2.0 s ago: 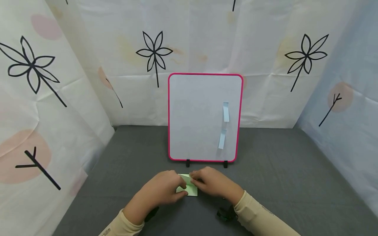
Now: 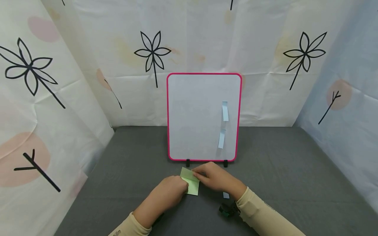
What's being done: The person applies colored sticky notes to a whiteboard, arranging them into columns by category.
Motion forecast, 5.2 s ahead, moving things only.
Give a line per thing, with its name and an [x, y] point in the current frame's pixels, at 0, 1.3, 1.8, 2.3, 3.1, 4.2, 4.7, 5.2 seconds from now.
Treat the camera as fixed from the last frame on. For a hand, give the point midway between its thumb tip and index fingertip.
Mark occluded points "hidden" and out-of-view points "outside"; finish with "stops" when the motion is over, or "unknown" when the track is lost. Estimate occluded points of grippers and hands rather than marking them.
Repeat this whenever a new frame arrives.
light green square sticky note: [189, 174] [191, 170] [192, 169] [193, 167] [195, 163] [197, 138] [194, 117] [193, 107]
right hand: [190, 176] [195, 171] [196, 170] [198, 166] [198, 165] [204, 141] [200, 119] [196, 110]

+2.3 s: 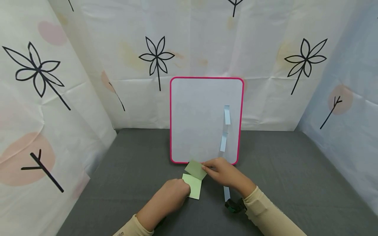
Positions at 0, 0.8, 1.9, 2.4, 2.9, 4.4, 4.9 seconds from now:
light green square sticky note: [196, 169] [197, 165] [199, 141] [196, 119] [195, 109] [198, 114] [200, 114]
left hand: [181, 196] [181, 196] [180, 197] [180, 199] [180, 199] [183, 198] [194, 180]
right hand: [200, 169] [200, 168] [206, 144] [203, 121] [199, 112] [200, 122] [201, 123]

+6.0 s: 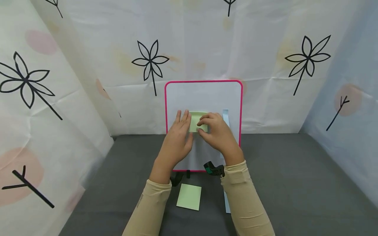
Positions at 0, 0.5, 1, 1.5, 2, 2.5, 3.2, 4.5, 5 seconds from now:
right hand: [197, 129] [197, 128] [197, 127] [195, 119] [192, 119] [190, 123] [189, 124] [191, 124] [195, 124]

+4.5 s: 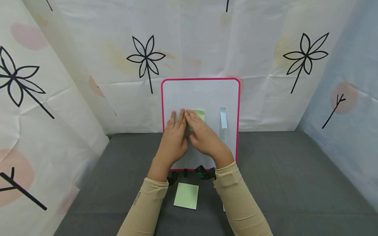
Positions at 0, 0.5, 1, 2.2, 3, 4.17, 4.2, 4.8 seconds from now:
left hand: [185, 125] [186, 126] [185, 126] [185, 126] [185, 126] [183, 134] [183, 135] [187, 143]
right hand: [188, 123] [193, 123] [199, 122] [188, 126] [200, 123] [193, 133] [193, 134] [188, 142]

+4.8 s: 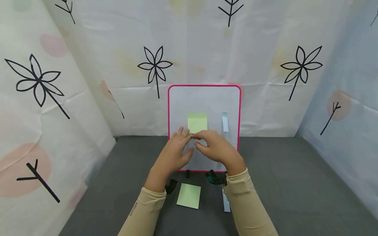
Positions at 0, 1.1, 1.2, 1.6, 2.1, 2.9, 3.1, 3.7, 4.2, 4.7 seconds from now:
left hand: [192, 143] [191, 175] [190, 179] [187, 189] [185, 194] [184, 199] [185, 200] [187, 202] stops
right hand: [192, 142] [194, 176] [195, 179] [195, 187] [196, 193] [194, 202] stops

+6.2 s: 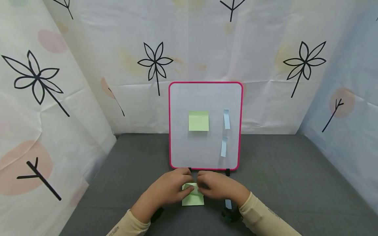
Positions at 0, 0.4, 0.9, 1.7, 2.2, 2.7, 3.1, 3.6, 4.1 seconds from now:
light green square sticky note: [193, 189] [196, 190] [199, 190] [196, 185] [196, 183] [195, 181] [196, 180] stops
left hand: [193, 190] [195, 197] [194, 205] stops
right hand: [198, 192] [198, 190] [199, 190] [200, 189] [200, 187] [199, 184] [201, 182] [202, 180] [203, 179]

